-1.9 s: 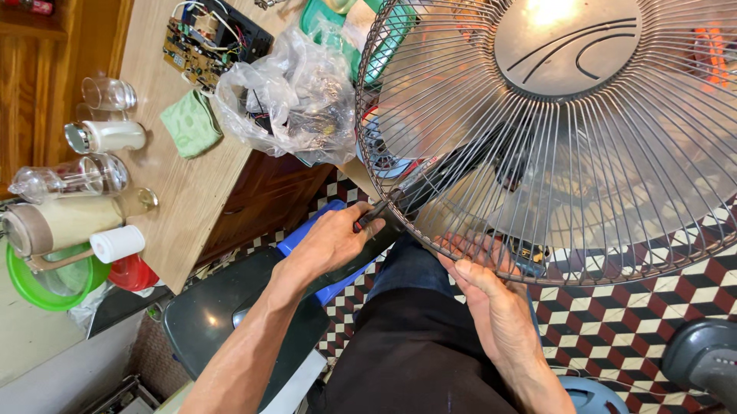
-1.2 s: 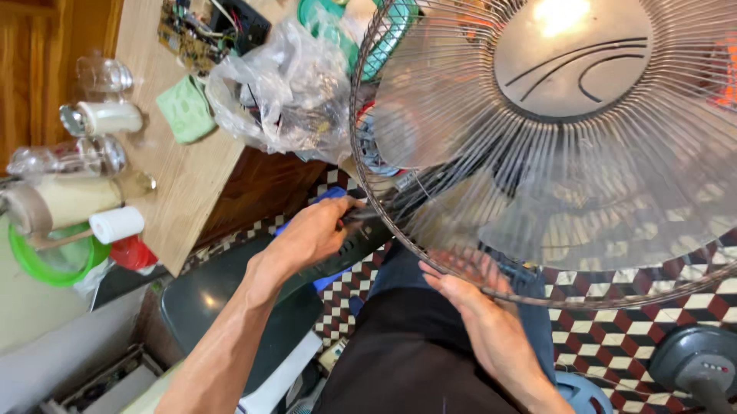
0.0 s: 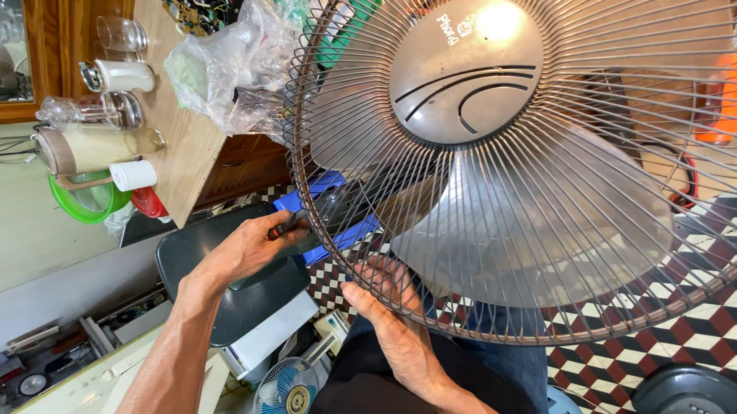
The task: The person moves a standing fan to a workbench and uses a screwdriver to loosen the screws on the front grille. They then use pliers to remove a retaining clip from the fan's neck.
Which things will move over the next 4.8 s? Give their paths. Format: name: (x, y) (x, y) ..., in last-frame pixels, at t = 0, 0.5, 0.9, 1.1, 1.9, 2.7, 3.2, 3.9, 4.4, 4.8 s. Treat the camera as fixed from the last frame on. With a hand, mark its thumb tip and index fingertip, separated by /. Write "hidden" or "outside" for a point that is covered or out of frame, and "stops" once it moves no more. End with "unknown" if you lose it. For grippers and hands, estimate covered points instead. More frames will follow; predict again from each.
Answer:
standing fan with wire grille: (449, 161) (439, 161) (433, 161) (440, 160) (441, 159) (447, 157) (450, 158) (450, 160) (453, 160) (458, 159)
red-handled needle-nose pliers: (287, 224) (288, 233) (284, 228) (284, 220) (279, 210) (274, 213) (276, 215) (280, 213) (280, 215) (288, 213)
left hand: (300, 236)/(304, 228) (306, 242)/(305, 232) (296, 239)/(295, 226) (295, 234)/(292, 220) (283, 229)/(289, 212) (275, 233)/(280, 217) (278, 237)/(279, 214) (271, 235)/(279, 221) (276, 235)/(292, 218) (282, 233)/(302, 217)

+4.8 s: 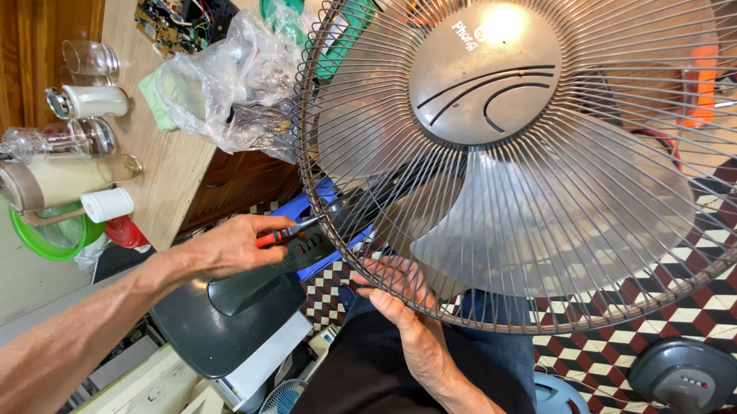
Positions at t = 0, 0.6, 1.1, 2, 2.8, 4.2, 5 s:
standing fan with wire grille: (465, 161) (484, 171) (496, 166) (495, 167) (510, 169) (465, 187) (457, 175)
red-handled needle-nose pliers: (284, 233) (293, 234) (303, 236) (309, 237) (320, 276) (324, 323) (301, 305)
left hand: (281, 255)/(299, 236) (292, 253)/(307, 236) (301, 255)/(316, 237) (311, 254)/(321, 241) (326, 289)/(337, 254) (310, 241)/(334, 243) (306, 239)/(333, 238)
right hand: (378, 293)/(374, 263) (361, 275)/(355, 247) (353, 256)/(346, 232) (352, 257)/(347, 231) (304, 320)/(324, 279) (313, 329)/(325, 351) (284, 313)/(290, 314)

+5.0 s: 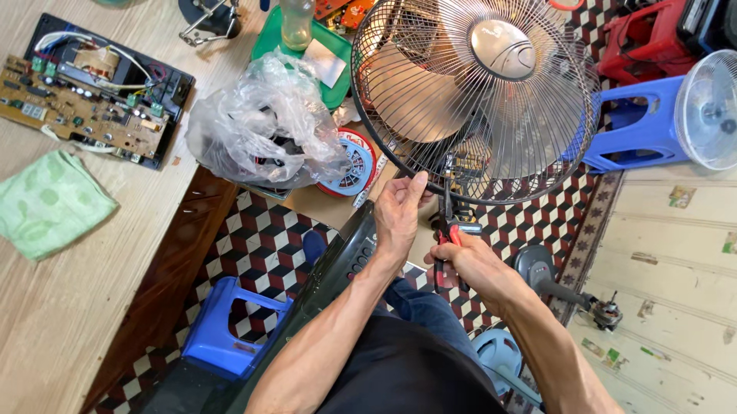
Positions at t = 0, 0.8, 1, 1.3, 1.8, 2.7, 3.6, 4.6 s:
standing fan with wire grille: (479, 101) (478, 101) (478, 107) (478, 106) (475, 105) (471, 98) (443, 112) (438, 115)
red-handled needle-nose pliers: (446, 230) (437, 235) (435, 239) (433, 238) (443, 240) (454, 233) hidden (484, 242)
left hand: (419, 178)/(417, 183) (419, 181)/(416, 187) (419, 183)/(416, 189) (419, 184)/(414, 188) (420, 181)/(418, 187) (409, 176)/(410, 178) (391, 186)/(394, 188) (361, 161)/(364, 168)
right hand: (434, 250)/(428, 259) (425, 248)/(422, 244) (423, 249)/(422, 245) (423, 246)/(424, 242) (435, 256)/(432, 250) (471, 247)/(455, 224) (471, 216)/(465, 209) (498, 254)/(476, 231)

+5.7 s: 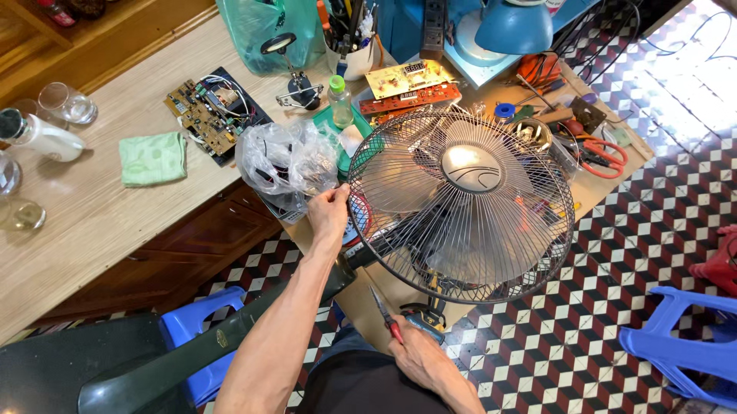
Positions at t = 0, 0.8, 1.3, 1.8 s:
red-handled needle-nose pliers: (388, 319) (419, 339) (400, 309) (377, 277)
left hand: (345, 185)/(343, 194) (343, 175)/(349, 178) (351, 172)/(353, 173) (328, 213)/(326, 205)
right hand: (395, 341)/(394, 332) (413, 347)/(416, 362) (395, 320)/(398, 324) (389, 268)/(396, 256)

